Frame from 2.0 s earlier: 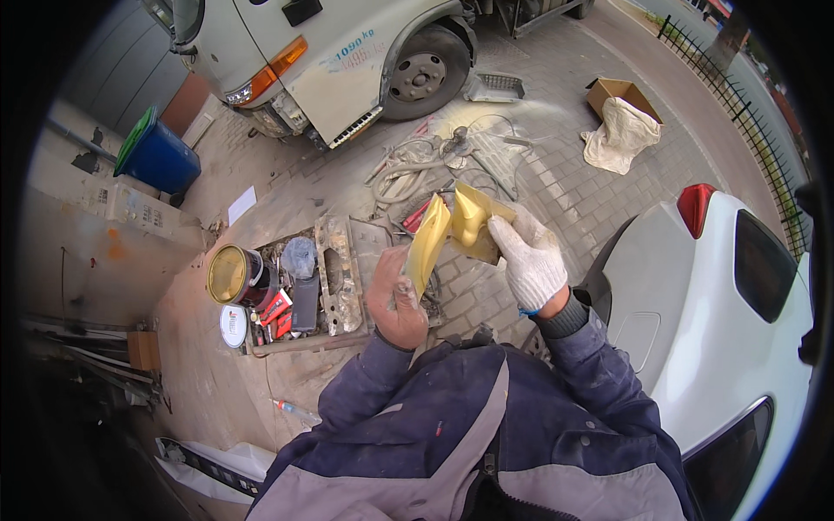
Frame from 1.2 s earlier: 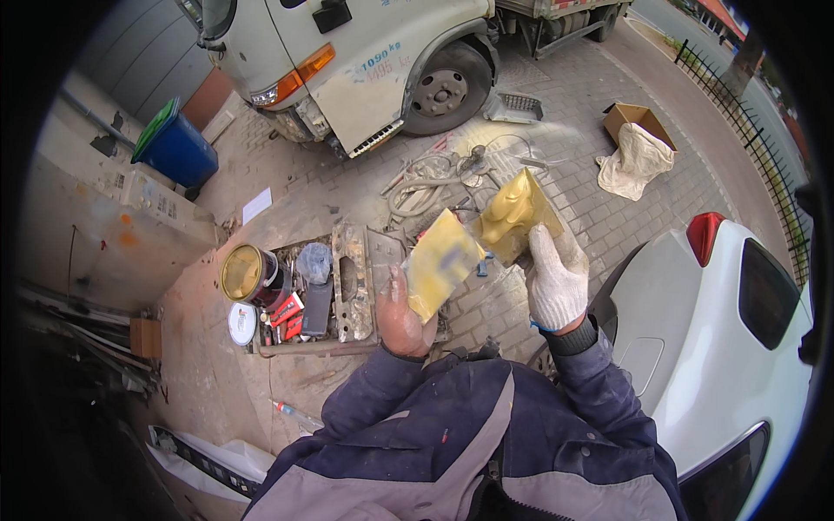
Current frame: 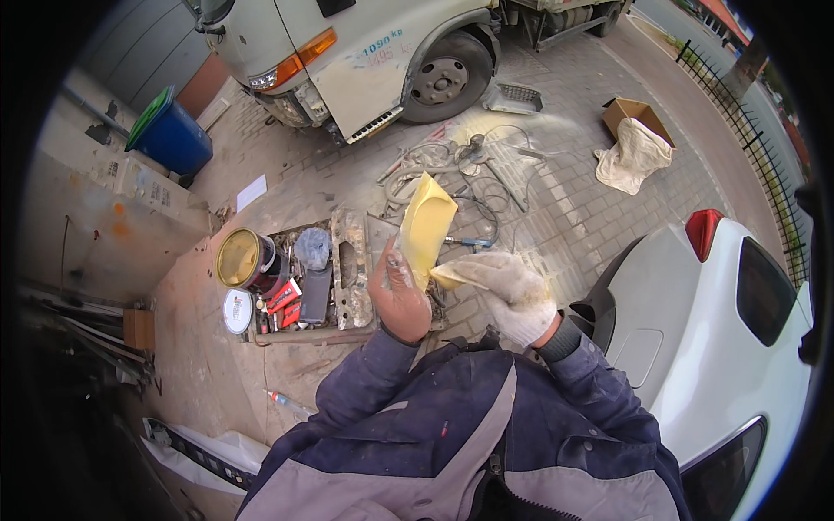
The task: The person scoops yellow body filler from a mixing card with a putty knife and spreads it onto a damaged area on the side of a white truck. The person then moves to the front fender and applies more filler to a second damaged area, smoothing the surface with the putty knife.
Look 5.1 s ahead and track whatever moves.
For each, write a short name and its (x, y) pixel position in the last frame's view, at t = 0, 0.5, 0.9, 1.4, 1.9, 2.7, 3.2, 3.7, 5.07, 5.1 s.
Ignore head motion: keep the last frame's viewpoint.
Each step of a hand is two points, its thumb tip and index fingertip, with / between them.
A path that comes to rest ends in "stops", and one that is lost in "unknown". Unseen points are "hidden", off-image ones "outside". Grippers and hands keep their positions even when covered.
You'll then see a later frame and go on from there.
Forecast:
mixing card with yellow body filler: (425, 228) (427, 235) (411, 224) (434, 216) (434, 237) (439, 232) (453, 232) (492, 179) (522, 84) (528, 82)
flat rectangular putty knife: (451, 275) (481, 229) (441, 272) (439, 253) (490, 195) (467, 211) (527, 180) (531, 148) (567, 66) (566, 63)
left hand: (400, 258)/(391, 236) (383, 249)/(399, 230) (390, 257)/(370, 229) (409, 250)/(415, 223) (383, 245)/(401, 229) (400, 253)/(408, 232) (420, 244)/(412, 222) (457, 183)/(473, 172) (494, 76)/(503, 81) (505, 75)/(506, 77)
right hand: (486, 278)/(463, 254) (495, 249)/(478, 217) (464, 281)/(446, 259) (467, 267)/(447, 245) (504, 217)/(493, 190) (492, 242)/(476, 212) (540, 199)/(530, 177) (554, 171)/(539, 145) (576, 77)/(568, 61) (574, 75)/(567, 60)

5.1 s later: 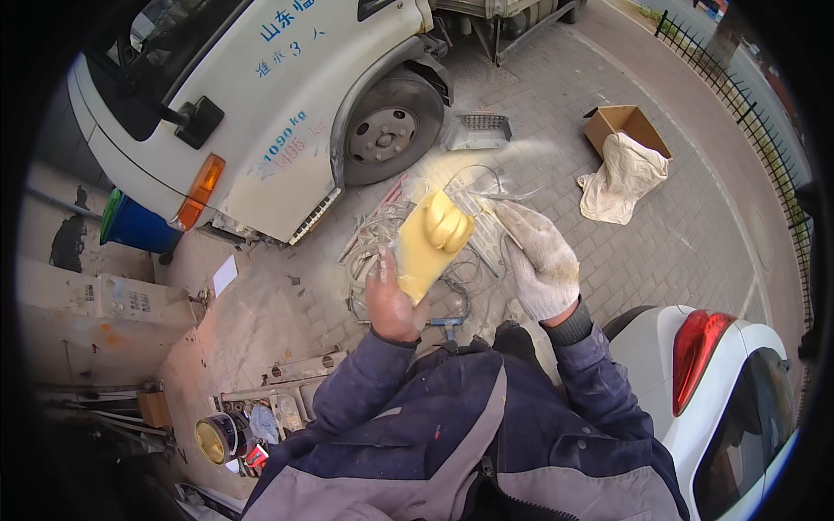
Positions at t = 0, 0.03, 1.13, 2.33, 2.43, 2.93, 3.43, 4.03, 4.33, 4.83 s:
mixing card with yellow body filler: (431, 242) (440, 235) (548, 57) outside outside outside (455, 3) (451, 4) (450, 3) outside
flat rectangular putty knife: (496, 219) (495, 211) (558, 82) (507, 1) (510, 4) (472, 14) (458, 8) outside outside outside
left hand: (380, 253)/(403, 240) (398, 246)/(408, 231) (536, 57)/(532, 60) outside outside outside (440, 0)/(435, 3) (440, 7)/outside (437, 1)/(432, 1) outside
right hand: (512, 239)/(500, 207) (510, 234)/(498, 205) (575, 91)/(563, 77) (518, 4)/outside (519, 6)/(511, 3) (482, 10)/(476, 11) (463, 6)/(458, 8) outside outside outside

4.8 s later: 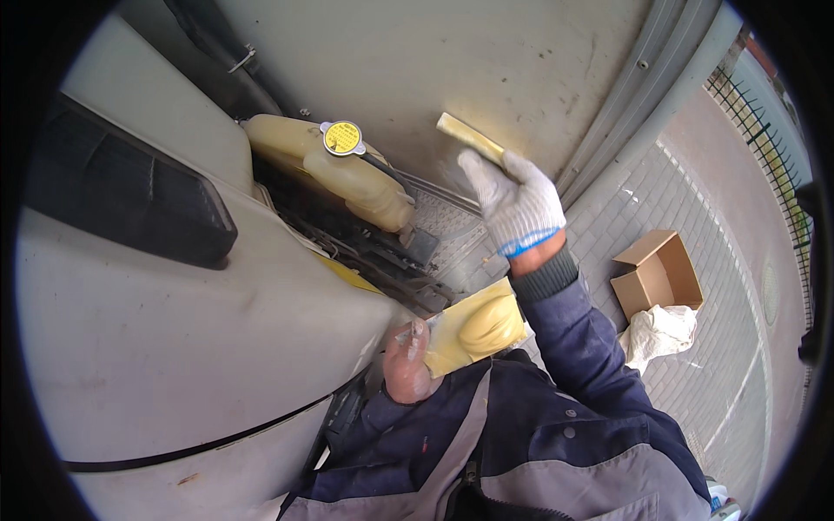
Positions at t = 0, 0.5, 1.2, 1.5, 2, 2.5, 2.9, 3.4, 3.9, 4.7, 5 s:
mixing card with yellow body filler: (474, 328) (480, 331) (478, 314) (470, 290) (478, 272) (429, 264) (450, 285) (460, 288) stops
flat rectangular putty knife: (474, 141) (471, 194) (515, 163) (540, 273) (538, 268) (497, 257) (458, 208) (456, 192) (458, 164) (475, 195) (483, 176)
left hand: (411, 320)/(439, 312) (423, 327)/(438, 318) (413, 312)/(446, 301) (406, 294)/(444, 271) (453, 294)/(456, 268) (408, 303)/(387, 276) (437, 316)/(387, 282) (392, 301)/(416, 283) (394, 303)/(422, 284) (393, 297)/(422, 281) (394, 300)/(417, 287)
right hand: (506, 159)/(480, 153) (483, 197)/(466, 194) (552, 186)/(525, 175) (557, 280)/(547, 266) (548, 306)/(536, 278) (518, 257)/(508, 247) (475, 207)/(460, 203) (472, 193)/(457, 187) (491, 166)/(470, 161) (492, 198)/(476, 191) (513, 179)/(494, 172)

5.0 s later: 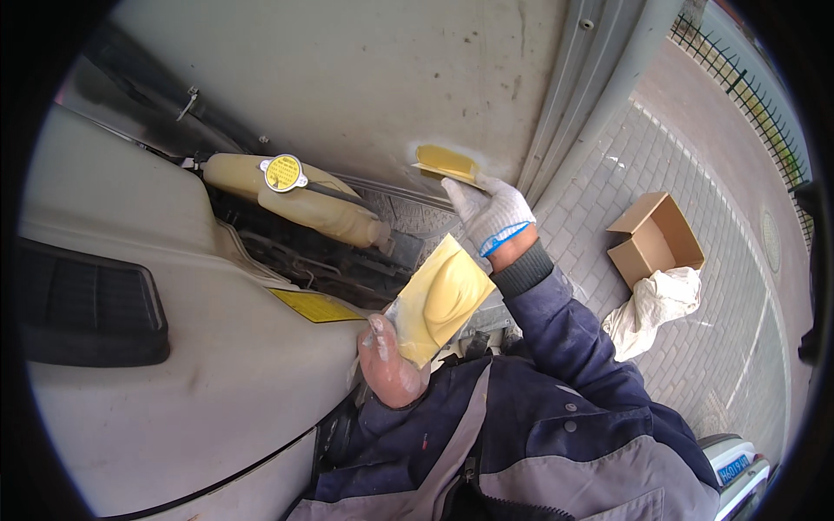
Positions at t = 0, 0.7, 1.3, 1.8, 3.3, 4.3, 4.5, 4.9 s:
mixing card with yellow body filler: (439, 300) (452, 312) (449, 309) (458, 313) (461, 315) (467, 316) (467, 312) (470, 295)
flat rectangular putty knife: (448, 175) (434, 208) (427, 162) (429, 206) (437, 205) (463, 159) (495, 247) (540, 251)
left hand: (370, 322)/(394, 303) (375, 329)/(397, 312) (372, 328)/(400, 309) (374, 328)/(408, 310) (379, 322)/(420, 303) (386, 325)/(422, 305) (394, 318)/(436, 296) (410, 304)/(449, 274)
right hand: (480, 173)/(459, 168) (453, 207)/(439, 204) (462, 159)/(438, 158) (450, 208)/(438, 200) (458, 207)/(444, 204) (506, 185)/(479, 170) (518, 259)/(507, 242) (564, 261)/(558, 238)

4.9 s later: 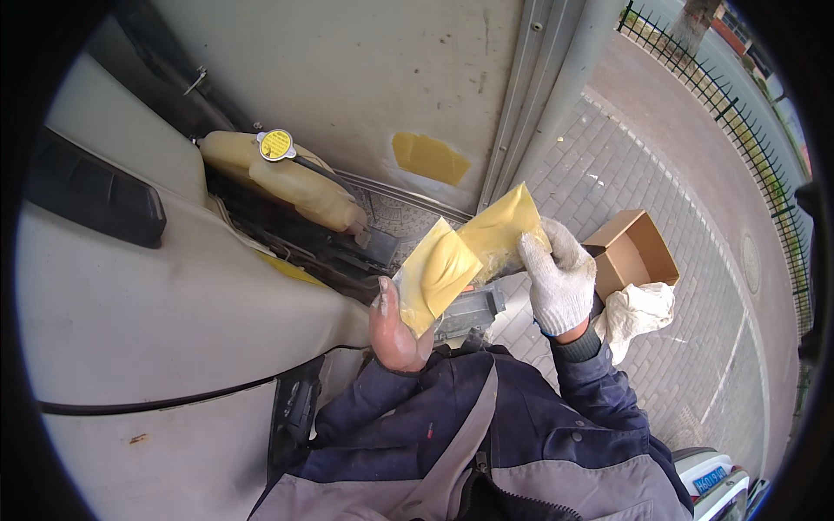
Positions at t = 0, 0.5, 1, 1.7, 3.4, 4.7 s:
mixing card with yellow body filler: (435, 275) (428, 273) (404, 291) (400, 297) (409, 302) (417, 304)
flat rectangular putty knife: (502, 233) (471, 278) (438, 218) (426, 168) (401, 157) (430, 186)
left hand: (378, 279)/(417, 256) (369, 283)/(410, 258) (336, 302)/(372, 274) (327, 295)/(375, 271) (337, 294)/(389, 276) (347, 294)/(397, 279)
right hand: (523, 242)/(520, 224) (470, 289)/(463, 266) (450, 225)/(443, 222) (449, 164)/(441, 170) (430, 163)/(420, 162) (444, 193)/(436, 194)

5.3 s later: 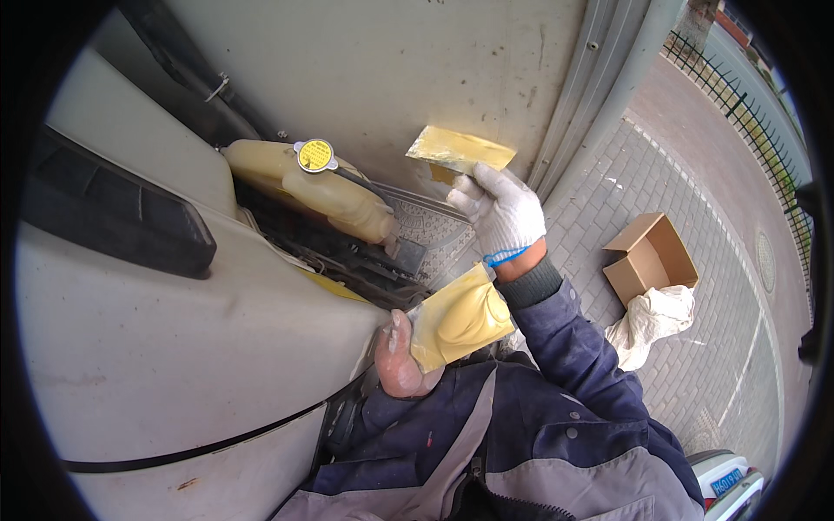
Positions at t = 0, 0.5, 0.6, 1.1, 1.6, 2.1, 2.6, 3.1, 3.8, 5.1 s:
mixing card with yellow body filler: (460, 319) (460, 320) (460, 319) (455, 317) (455, 318) (455, 318) (460, 317) (454, 317) (476, 329) (496, 384)
flat rectangular putty knife: (460, 151) (441, 215) (441, 210) (441, 196) (434, 184) (443, 151) (458, 206) (456, 194) (497, 162) (504, 312)
left hand: (389, 310)/(436, 295) (389, 309)/(436, 294) (386, 309)/(436, 291) (383, 310)/(433, 288) (381, 312)/(427, 290) (383, 312)/(431, 291) (389, 311)/(432, 294) (382, 310)/(433, 288) (408, 321)/(449, 310) (457, 425)/(464, 388)
right hand: (487, 168)/(473, 161) (455, 226)/(449, 226) (455, 221)/(449, 220) (451, 205)/(443, 206) (453, 186)/(446, 188) (479, 154)/(463, 148) (483, 220)/(475, 214) (473, 198)/(465, 198) (531, 192)/(514, 184) (521, 302)/(510, 301)

